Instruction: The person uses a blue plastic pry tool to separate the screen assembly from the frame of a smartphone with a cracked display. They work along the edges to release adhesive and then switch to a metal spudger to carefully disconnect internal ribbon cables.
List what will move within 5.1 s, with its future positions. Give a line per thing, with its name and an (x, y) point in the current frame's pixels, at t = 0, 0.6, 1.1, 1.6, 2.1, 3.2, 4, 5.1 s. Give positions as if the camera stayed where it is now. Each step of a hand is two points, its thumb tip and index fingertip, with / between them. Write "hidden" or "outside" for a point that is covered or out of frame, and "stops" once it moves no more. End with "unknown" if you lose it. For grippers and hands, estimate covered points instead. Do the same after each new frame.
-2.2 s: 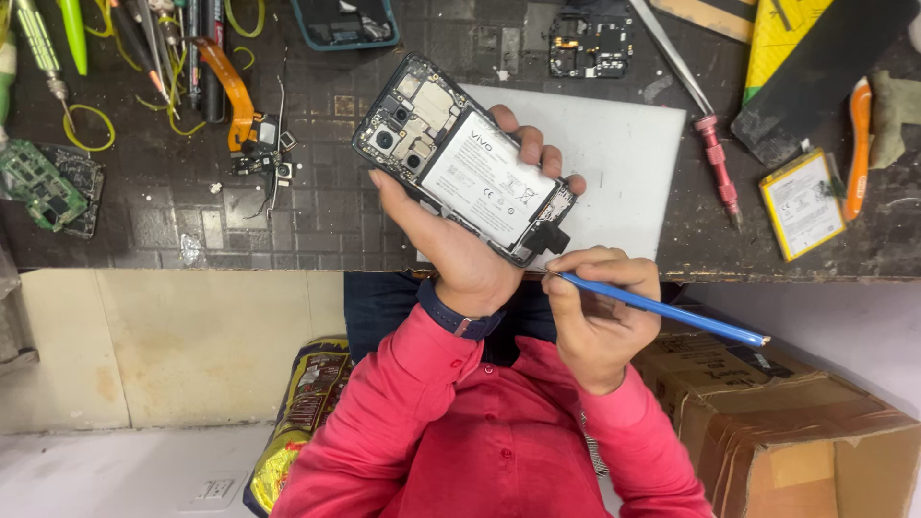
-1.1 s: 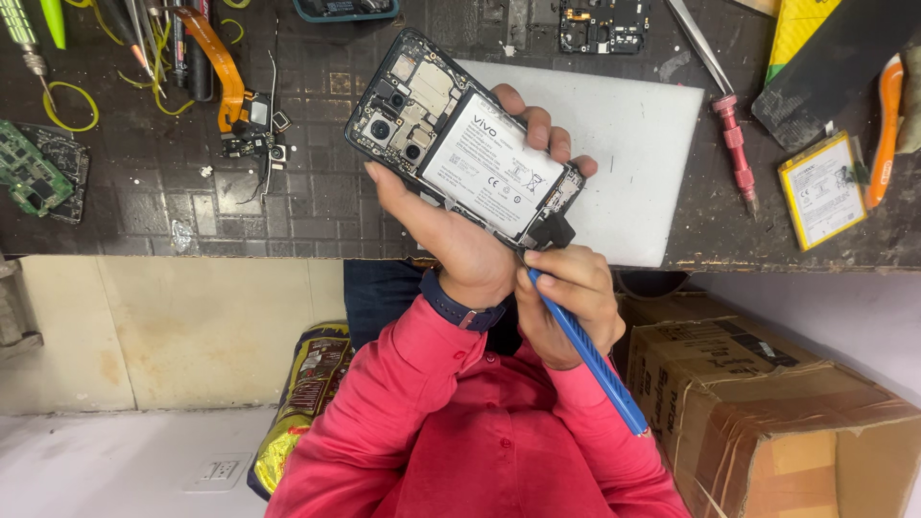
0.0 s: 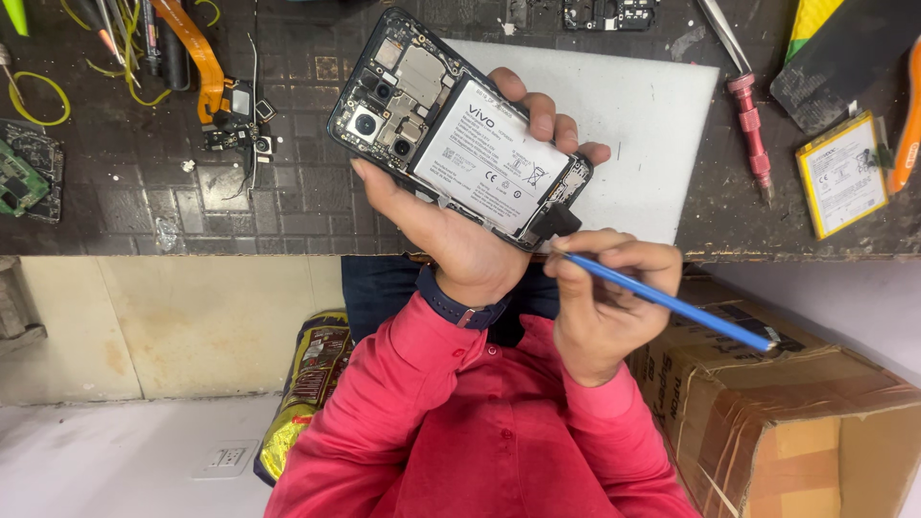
opened smartphone with cracked screen: (459, 131) (466, 133) (463, 133) (473, 133) (474, 131) (494, 152) (494, 147) (516, 10)
blue utility knife: (665, 301) (658, 240) (663, 151) (660, 147) (657, 129) (631, 192) (637, 181) (769, 28)
left hand: (348, 162)/(510, 110) (349, 167)/(517, 115) (352, 167)/(532, 115) (359, 162)/(542, 114) (362, 154)/(544, 112) (383, 151)/(524, 87) (378, 143)/(556, 102) outside
right hand: (564, 262)/(612, 256) (612, 209)/(618, 185) (588, 194)/(608, 185) (596, 204)/(611, 192) (594, 195)/(618, 177) (586, 222)/(592, 218) (580, 213)/(586, 218) (650, 95)/(672, 76)

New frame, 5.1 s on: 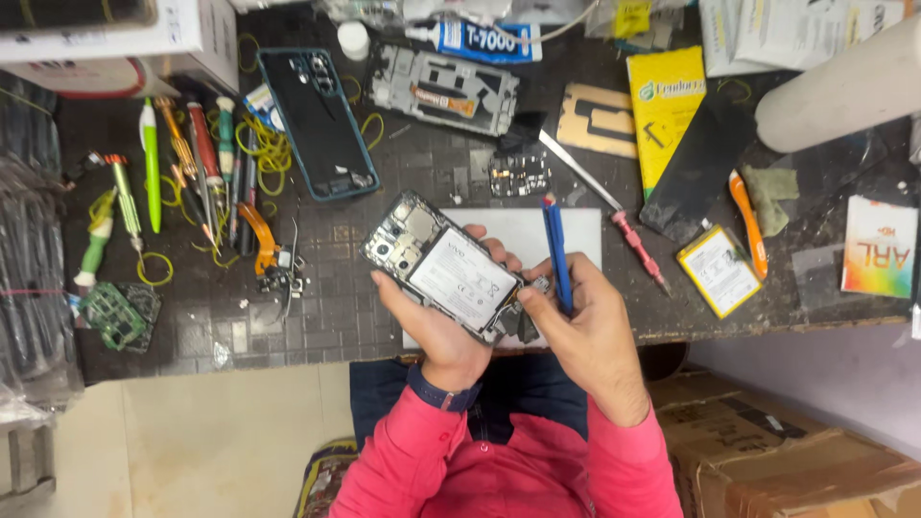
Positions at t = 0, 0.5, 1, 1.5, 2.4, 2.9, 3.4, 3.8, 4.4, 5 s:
opened smartphone with cracked screen: (446, 266) (460, 319) (462, 322) (466, 323) (470, 321) (475, 320) (471, 316) stops
blue utility knife: (558, 258) (544, 306) (540, 314) (553, 302) (579, 310) (592, 280) (595, 289) stops
left hand: (370, 271)/(477, 237) (405, 314)/(486, 277) (434, 317)/(484, 278) (492, 359)/(490, 281) (480, 352)/(496, 282) (481, 352)/(493, 277) (486, 356)/(493, 276) stops
right hand: (523, 292)/(534, 281) (523, 334)/(527, 322) (518, 343)/(525, 326) (535, 335)/(534, 325) (575, 346)/(569, 323) (615, 314)/(615, 294) (542, 363)/(550, 347) (532, 358)/(540, 346) stops

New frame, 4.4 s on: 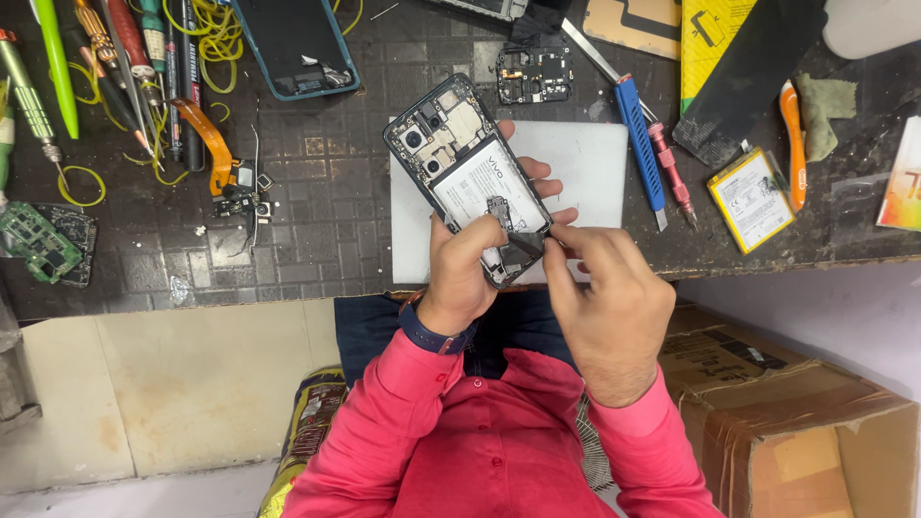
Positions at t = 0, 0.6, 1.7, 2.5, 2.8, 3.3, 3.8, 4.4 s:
opened smartphone with cracked screen: (468, 180) (465, 178) (469, 180) (471, 179) (470, 178) (461, 174) (478, 170) (533, 120)
white foam pad: (547, 199) (547, 199) (547, 199) (547, 199) (547, 199) (547, 199) (547, 199) (499, 228)
left hand: (499, 232)/(502, 126) (496, 232)/(499, 127) (492, 235)/(502, 126) (493, 235)/(508, 128) (491, 238)/(505, 129) (389, 183)/(495, 119) (423, 187)/(490, 110) (486, 195)/(472, 127)
right hand: (550, 243)/(561, 229) (550, 242)/(562, 232) (570, 228)/(570, 223) (576, 232)/(573, 229) (573, 240)/(574, 232) (495, 288)/(516, 232) (538, 266)/(554, 216) (588, 221)/(600, 195)

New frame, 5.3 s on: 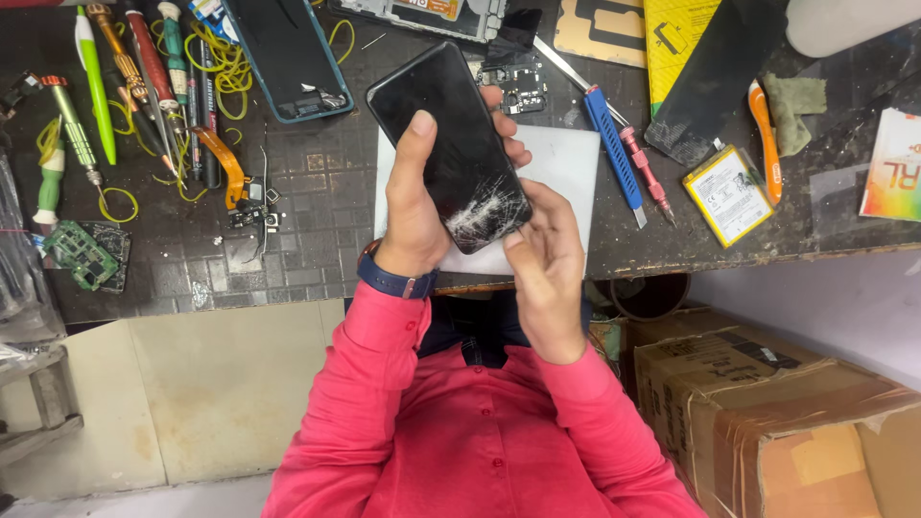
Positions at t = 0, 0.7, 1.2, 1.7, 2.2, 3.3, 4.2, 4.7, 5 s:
opened smartphone with cracked screen: (449, 147) (459, 156) (467, 166) (456, 168) (480, 180) (483, 170) (493, 199) stops
blue utility knife: (614, 152) (614, 152) (625, 149) (686, 277) (557, 232) (698, 168) (601, 146) (594, 172) (582, 128)
left hand: (417, 111)/(493, 90) (400, 127)/(509, 127) (389, 121)/(509, 114) (375, 138)/(493, 125) (409, 161)/(522, 138) (394, 156)/(532, 168) (430, 191)/(532, 173) (430, 189)/(534, 160) (422, 193)/(537, 174)
right hand: (510, 237)/(522, 182) (566, 231)/(586, 191) (626, 196)/(644, 176) (619, 261)/(631, 245) (563, 247)/(567, 228) (623, 166)/(680, 154) (495, 159)/(577, 106) (480, 166)/(551, 103) (487, 154)/(540, 110)

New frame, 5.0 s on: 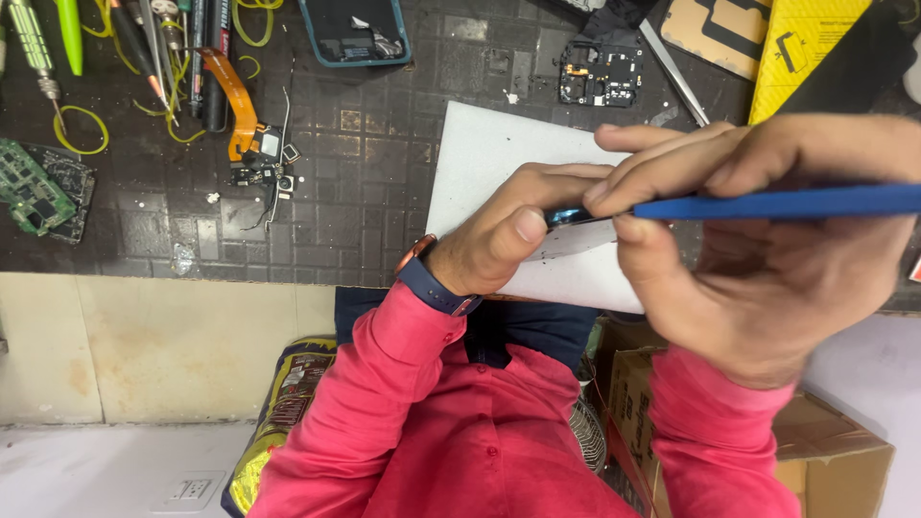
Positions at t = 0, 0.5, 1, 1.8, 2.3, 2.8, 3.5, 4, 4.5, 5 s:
opened smartphone with cracked screen: (583, 230) (579, 225) (596, 229) (577, 243) (571, 238) (570, 233) (571, 236) (563, 228) (560, 219) (566, 221)
blue utility knife: (780, 204) (779, 243) (788, 216) (767, 236) (759, 304) (737, 220) (772, 208) (755, 230) (738, 405) (700, 144)
left hand: (524, 222)/(629, 203) (523, 219)/(625, 204) (533, 222)/(629, 222) (529, 240)/(618, 234) (529, 236)/(620, 238) (530, 233)/(609, 229) (524, 231)/(614, 216) (522, 223)/(607, 210) (528, 215)/(608, 204) (525, 231)/(600, 214)
right hand: (631, 199)/(744, 173) (623, 195)/(710, 174) (647, 186)/(732, 173) (622, 236)/(720, 203) (604, 247)/(681, 258) (590, 221)/(622, 202) (605, 222)/(645, 198) (587, 208)/(625, 192) (552, 256)/(560, 241) (581, 207)/(588, 166)

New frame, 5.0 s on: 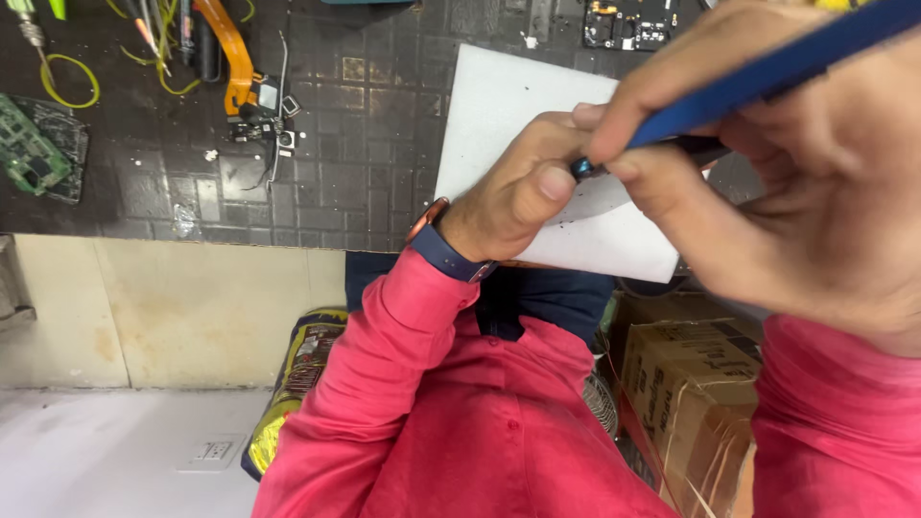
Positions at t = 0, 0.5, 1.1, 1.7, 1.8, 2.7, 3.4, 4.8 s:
opened smartphone with cracked screen: (596, 181) (601, 197) (600, 186) (604, 193) (596, 192) (595, 196) (638, 165) (644, 136)
blue utility knife: (770, 75) (843, 75) (866, 180) (715, 38) (749, 64) (737, 55) outside (900, 196)
left hand: (550, 190)/(633, 175) (555, 196)/(631, 186) (566, 172)/(642, 139) (555, 186)/(637, 165) (550, 178)/(637, 168) (544, 184)/(625, 159) (556, 158)/(679, 142) (595, 92)/(689, 135)
right hand: (616, 159)/(627, 109) (634, 174)/(634, 133) (633, 154)/(635, 135) (652, 158)/(629, 124) (647, 166)/(644, 134) (649, 166)/(630, 117) (876, 179)/outside (754, 150)/(796, 149)

